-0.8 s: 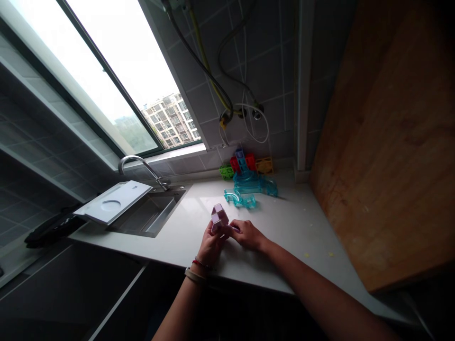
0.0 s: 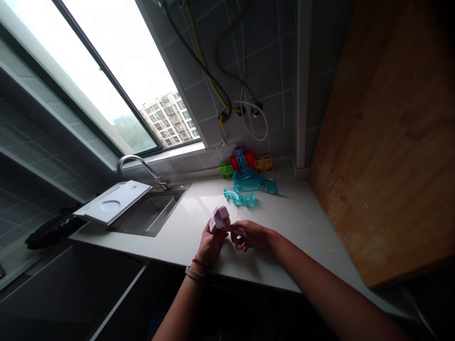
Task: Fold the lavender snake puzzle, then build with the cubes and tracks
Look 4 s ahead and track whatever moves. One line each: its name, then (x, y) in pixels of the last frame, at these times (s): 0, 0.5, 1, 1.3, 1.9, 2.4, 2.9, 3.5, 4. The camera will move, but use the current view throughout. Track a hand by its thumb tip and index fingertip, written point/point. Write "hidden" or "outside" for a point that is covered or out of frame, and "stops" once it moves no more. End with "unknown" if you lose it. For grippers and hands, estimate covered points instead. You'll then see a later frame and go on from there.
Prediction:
lavender snake puzzle: (220, 221) (219, 216) (220, 215) (221, 216) (225, 215) (228, 214) (225, 214) stops
right hand: (230, 227)/(231, 236) (229, 222)/(229, 217) (229, 217)/(232, 219) (230, 215)/(233, 220) (230, 216)/(232, 221) (234, 212)/(235, 215) (228, 223)/(230, 214) stops

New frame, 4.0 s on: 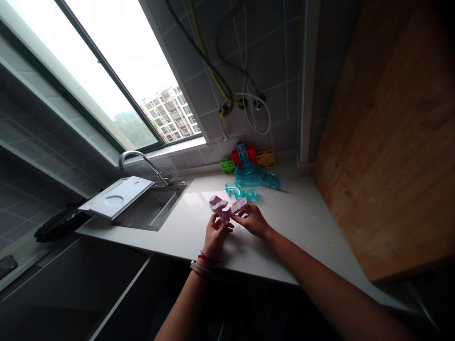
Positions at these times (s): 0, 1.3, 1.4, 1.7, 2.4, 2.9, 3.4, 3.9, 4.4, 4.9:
right hand: (229, 216)/(233, 209) (231, 219)/(228, 210) (231, 219)/(228, 211) (231, 217)/(229, 214) (236, 206)/(235, 209) (237, 206)/(235, 209) (237, 206)/(235, 209) (232, 209)/(232, 209) (231, 217)/(231, 212) (231, 215)/(231, 210)

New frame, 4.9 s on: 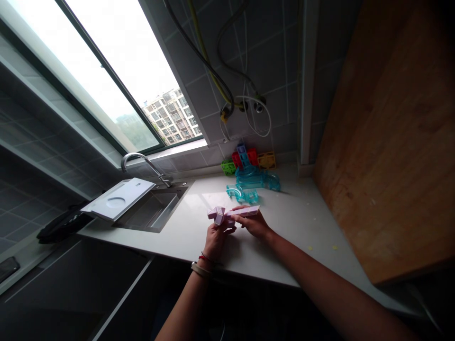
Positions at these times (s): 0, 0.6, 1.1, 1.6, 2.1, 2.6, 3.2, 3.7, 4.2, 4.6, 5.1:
lavender snake puzzle: (225, 216) (218, 214) (224, 219) (222, 220) (222, 221) (222, 221) (224, 215) (225, 218) (223, 218) (227, 221) (239, 193)
left hand: (227, 221)/(229, 219) (219, 216)/(222, 215) (222, 219)/(228, 217) (221, 222)/(224, 216) (224, 222)/(225, 220) (223, 221)/(223, 225) (224, 222)/(228, 214) (222, 220)/(229, 215) (220, 219)/(231, 218) (216, 216)/(227, 230) (228, 221)/(226, 210)
right hand: (232, 217)/(232, 211) (233, 214)/(231, 208) (227, 221)/(230, 228) (230, 217)/(231, 229) (229, 220)/(229, 230) (226, 227)/(235, 232) (232, 216)/(232, 228) (230, 218)/(231, 230) (229, 221)/(233, 233) (226, 229)/(229, 236) (237, 211)/(238, 207)

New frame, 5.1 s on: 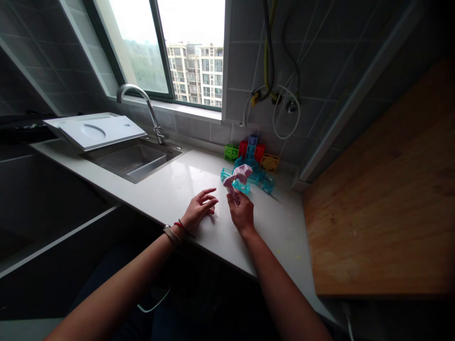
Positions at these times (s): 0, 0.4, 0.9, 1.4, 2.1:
lavender snake puzzle: (237, 179) (209, 198) (212, 191) (211, 190) (215, 188)
left hand: (216, 200)/(216, 189) (216, 200)/(215, 190) (214, 197)/(214, 204) (214, 196)/(213, 206) (209, 193)/(207, 211)
right hand: (228, 194)/(229, 191) (219, 202)/(223, 199) (216, 203)/(216, 204) stops

